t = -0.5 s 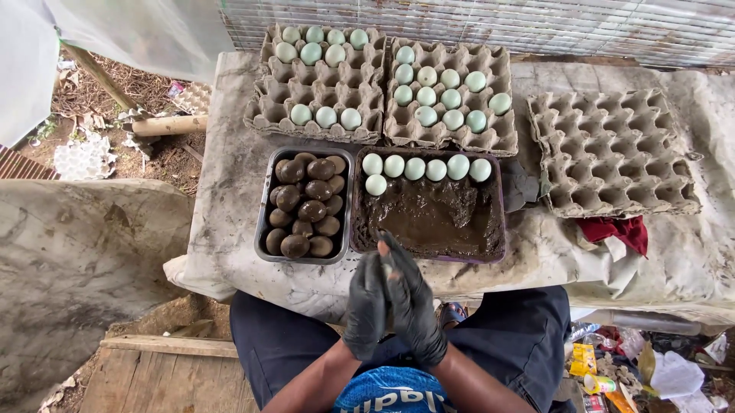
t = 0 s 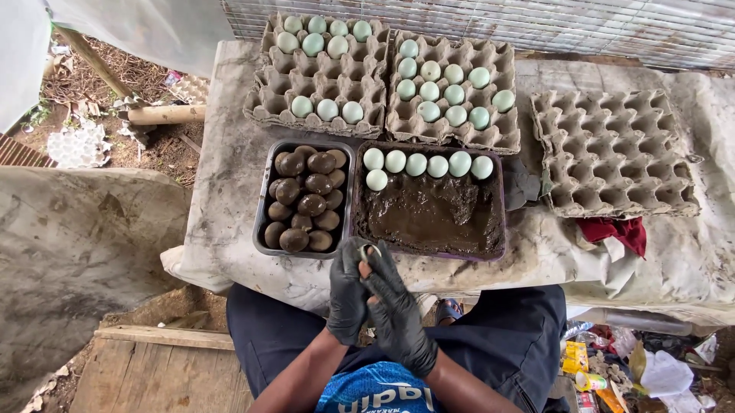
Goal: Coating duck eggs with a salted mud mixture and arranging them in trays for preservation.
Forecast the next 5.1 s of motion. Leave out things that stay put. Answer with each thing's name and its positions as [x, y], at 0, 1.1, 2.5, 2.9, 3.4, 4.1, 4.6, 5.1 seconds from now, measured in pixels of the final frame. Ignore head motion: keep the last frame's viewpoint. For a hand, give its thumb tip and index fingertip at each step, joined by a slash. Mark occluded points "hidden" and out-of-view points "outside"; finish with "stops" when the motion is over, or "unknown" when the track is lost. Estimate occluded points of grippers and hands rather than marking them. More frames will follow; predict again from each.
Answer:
pale blue-green duck egg: [367, 264] [382, 271] [382, 280] [380, 229] [387, 210] [384, 218] [383, 221] [380, 225]
left hand: [349, 245]/[366, 255] [373, 255]/[394, 257] [380, 267]/[389, 263] [384, 217]/[385, 210] [384, 195]/[386, 187] [384, 202]/[384, 197] [383, 208]/[385, 202] [381, 207]/[383, 204]
right hand: [372, 297]/[363, 264] [391, 268]/[382, 232] [387, 278]/[381, 251] [397, 225]/[388, 203] [398, 214]/[396, 189] [395, 224]/[393, 203] [392, 228]/[391, 206] [391, 231]/[388, 209]

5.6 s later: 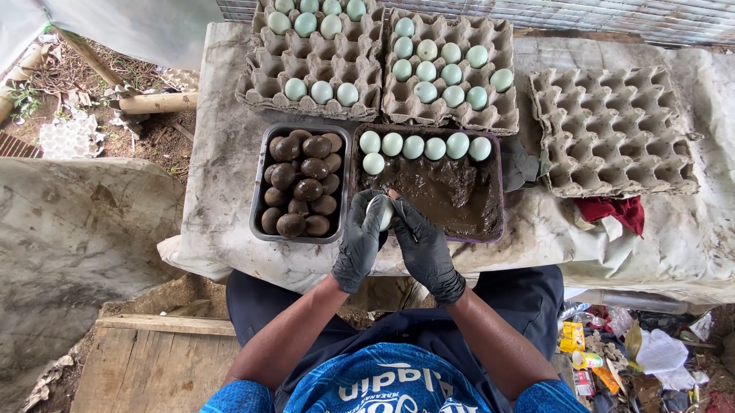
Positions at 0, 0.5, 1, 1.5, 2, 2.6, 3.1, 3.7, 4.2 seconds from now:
pale blue-green duck egg: [380, 211] [379, 212] [372, 213] [378, 216] [380, 215] [380, 221] [377, 217] [389, 231] [380, 224]
left hand: [382, 196]/[383, 194] [378, 194]/[381, 193] [362, 196]/[366, 195] [366, 194]/[370, 195] [371, 196]/[373, 196] [376, 206]/[381, 202] [368, 203]/[369, 196] [387, 213]/[388, 205] [371, 208]/[374, 204]
right hand: [390, 217]/[385, 192] [393, 216]/[386, 189] [388, 220]/[382, 194] [391, 223]/[387, 195] [391, 222]/[390, 194] [394, 218]/[387, 192] [386, 235]/[382, 203] [402, 221]/[391, 194] [390, 234]/[383, 204]

